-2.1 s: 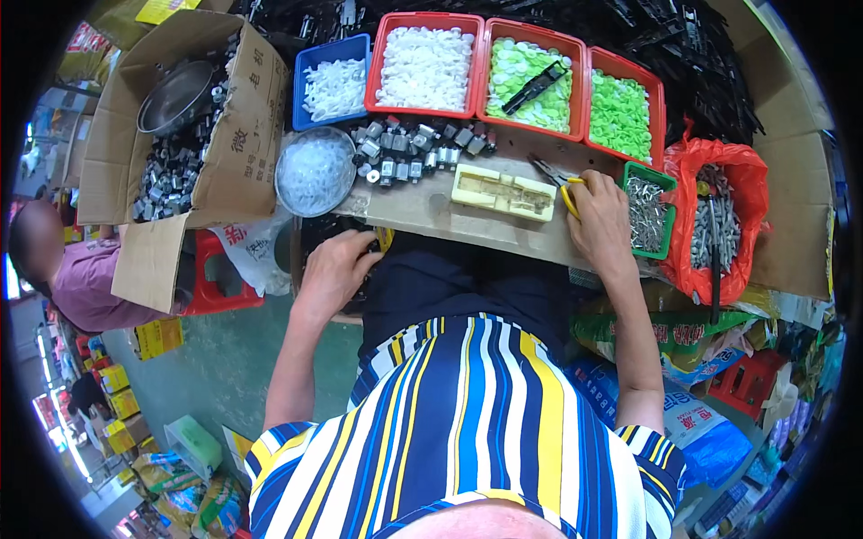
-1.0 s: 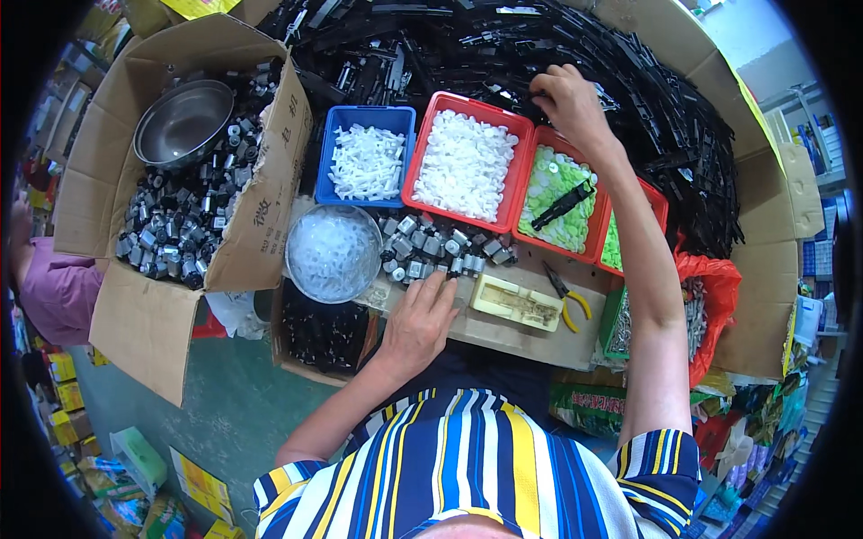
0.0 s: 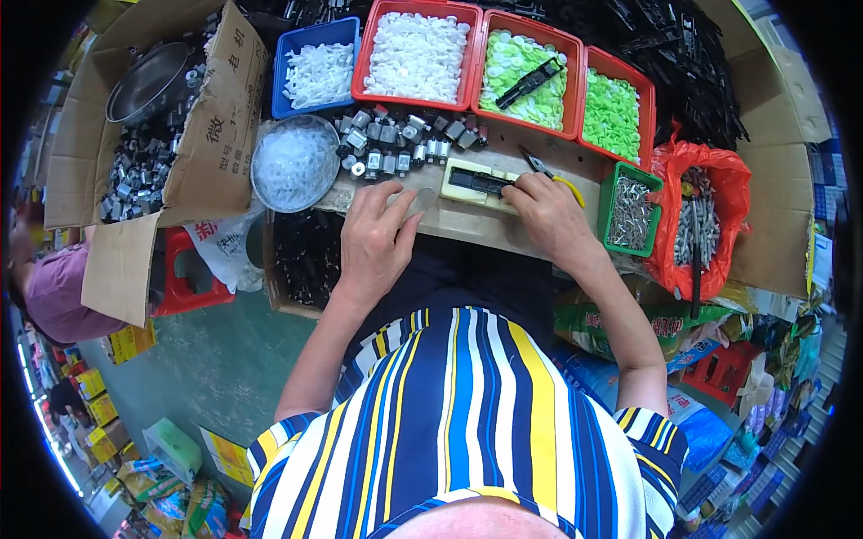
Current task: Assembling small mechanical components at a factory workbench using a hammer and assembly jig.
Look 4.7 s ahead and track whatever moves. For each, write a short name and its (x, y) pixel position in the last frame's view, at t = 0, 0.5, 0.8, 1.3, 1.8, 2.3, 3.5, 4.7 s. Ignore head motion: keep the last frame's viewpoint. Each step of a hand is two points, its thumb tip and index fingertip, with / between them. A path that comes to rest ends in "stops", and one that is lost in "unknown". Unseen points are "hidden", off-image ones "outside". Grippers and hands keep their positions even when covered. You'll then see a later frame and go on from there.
small silver motor: hidden (460, 133) (460, 133) (467, 140) (486, 170) hidden (462, 180) (458, 182)
small silver motor: hidden (485, 141) (490, 145) (501, 150) (519, 182) (513, 201) hidden hidden
left hand: (412, 217)/(411, 192) (442, 164)/(466, 136) (441, 163)/(467, 137) (458, 156)/(469, 133) (477, 178)/(476, 166) (469, 204)/(470, 188) (456, 207)/(460, 180) (441, 59)/(438, 55)
right hand: (518, 207)/(512, 194) (492, 153)/(491, 131) (504, 157)/(509, 143) (500, 161)/(505, 142) (492, 183)/(489, 163) (485, 210)/(484, 186) (536, 184)/(542, 165) (633, 207)/(638, 205)

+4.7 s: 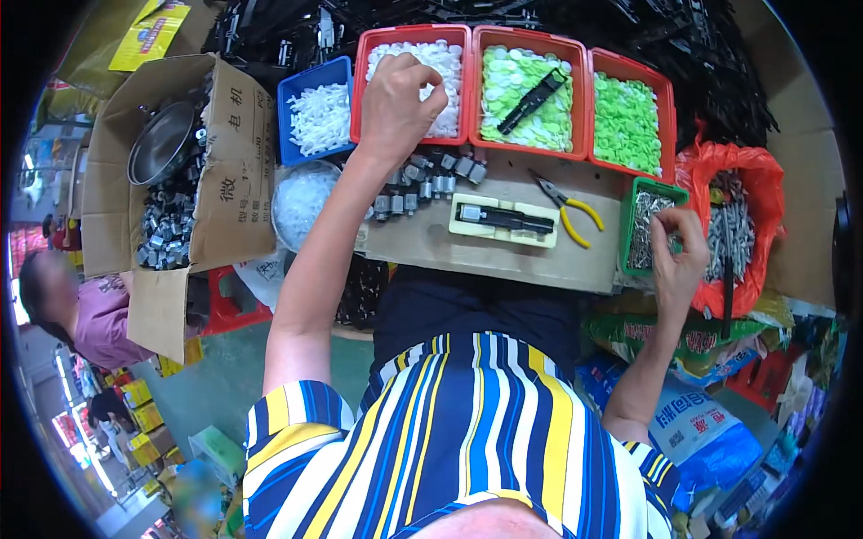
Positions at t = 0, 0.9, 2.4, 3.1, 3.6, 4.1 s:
small white gear: hidden (494, 181) (493, 211) hidden hidden hidden
left hand: (437, 87)/(433, 83) (483, 195)/(479, 186) (486, 236)/(483, 212) (492, 237)/(492, 217) (500, 207)/(495, 194) (504, 97)/(502, 88)
right hand: (657, 223)/(662, 220) (516, 203)/(523, 196) (510, 215)/(513, 208) (506, 213)/(507, 207) (656, 217)/(660, 211) (665, 220)/(666, 217)

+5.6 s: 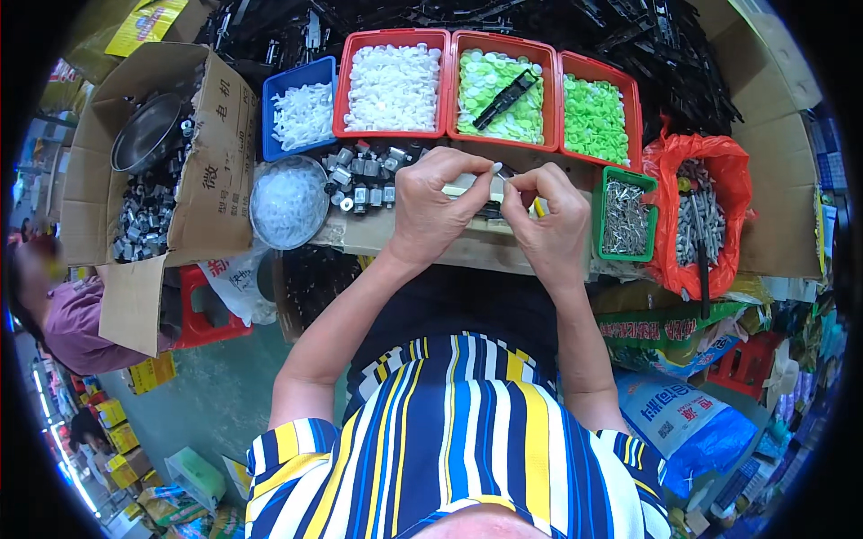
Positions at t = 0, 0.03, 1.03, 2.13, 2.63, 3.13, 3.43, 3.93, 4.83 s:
small pale gear: (498, 167) (499, 167) (492, 195) (470, 205) hidden hidden hidden hidden hidden
thin metal pin: (504, 175) (505, 175) (496, 198) hidden hidden hidden hidden hidden hidden
left hand: (485, 176)/(487, 164) (484, 176)/(486, 164) (473, 204)/(477, 193) (467, 233)/(472, 219) (483, 205)/(490, 194) (571, 122)/(568, 120) (565, 124)/(564, 123) (585, 125)/(577, 122) (517, 173)/(522, 170)
right hand: (508, 188)/(517, 192) (507, 188)/(516, 192) (504, 199)/(507, 192) (486, 217)/(486, 208) (623, 210)/(627, 206) (623, 214)/(627, 212) (622, 215)/(626, 211) (626, 197)/(630, 194) (542, 189)/(551, 181)

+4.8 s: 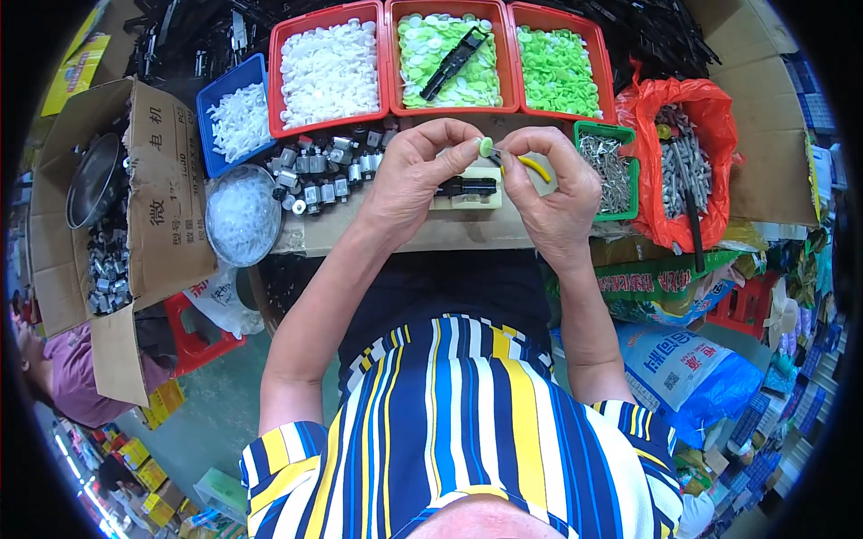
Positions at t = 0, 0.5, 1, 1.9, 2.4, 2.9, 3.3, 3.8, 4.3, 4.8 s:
small green gear: (485, 147) (500, 151) (482, 165) (452, 177) (440, 187) (431, 186) stops
thin metal pin: (496, 154) (508, 155) (489, 166) (446, 178) hidden hidden hidden hidden hidden hidden
left hand: (474, 144)/(480, 139) (492, 149)/(492, 140) (474, 183)/(481, 157) (437, 208)/(432, 171) (440, 227)/(447, 199) (435, 221)/(445, 196) (428, 219)/(442, 194) (425, 221)/(433, 196) (312, 147)/(298, 129) (250, 107)/(240, 90)
right hand: (504, 158)/(513, 148) (513, 154)/(508, 147) (489, 172)/(489, 165) (468, 182)/(470, 173) (460, 187)/(462, 182) (457, 190)/(455, 176) (459, 196)/(457, 191) (633, 142)/(631, 135) (658, 159)/(660, 158) (676, 153)/(680, 154)

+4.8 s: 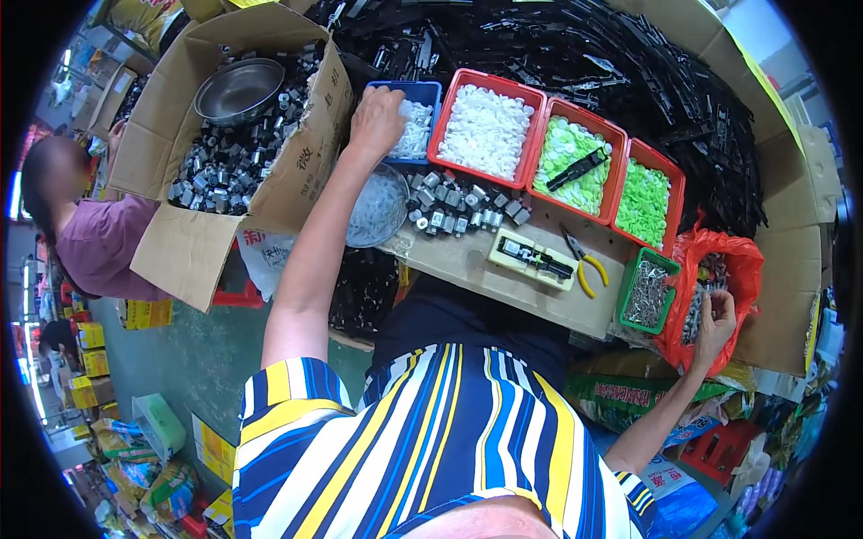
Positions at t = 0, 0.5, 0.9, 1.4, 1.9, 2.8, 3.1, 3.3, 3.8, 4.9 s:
small white plastic sleeve: hidden (404, 88) (379, 163) (365, 172) (360, 177) (501, 220) (513, 231) (515, 240) (519, 248) hidden
gray plastic rod: hidden hidden (636, 269) (615, 268) (603, 268) (530, 244) (540, 252) (540, 260) (541, 255) (553, 267)
left hand: (401, 116)/(399, 97) (401, 89)/(397, 90) (378, 153)/(371, 151) (365, 176)/(360, 172) (359, 181)/(353, 175) (495, 228)/(496, 215) (507, 238)/(510, 227) (508, 248)/(512, 235) (516, 260)/(522, 242) (540, 269)/(546, 259)
right hand: (707, 294)/(710, 295) (685, 277)/(690, 275) (640, 272)/(647, 268) (618, 273)/(625, 267) (603, 274)/(609, 269) (536, 252)/(527, 248) (549, 251)/(535, 256) (555, 253)/(540, 263) (556, 248)/(554, 253) (561, 265)/(571, 266)

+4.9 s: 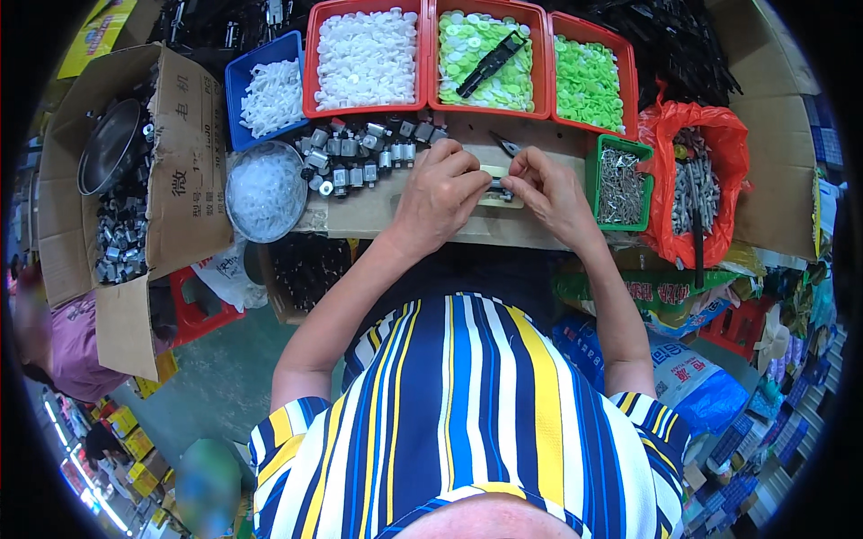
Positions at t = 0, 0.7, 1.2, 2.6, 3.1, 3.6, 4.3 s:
black plastic housing cover: (491, 65) (491, 65) (481, 60) (460, 177) (487, 183) stops
small hammer with yellow head: (696, 216) (696, 216) (696, 216) hidden (697, 192) (696, 191) (547, 221)
left hand: (481, 191)/(484, 178) (483, 185)/(484, 171) (448, 171)/(448, 147) (413, 161)/(407, 137) (485, 231)/(468, 155) (481, 220)/(467, 151) (492, 217)/(471, 151)
right hand: (507, 178)/(520, 177) (523, 135)/(517, 114) (499, 66)/(490, 51) (471, 194)/(477, 166) (687, 180)/(698, 174) (685, 189)/(688, 180) (551, 227)/(553, 195)

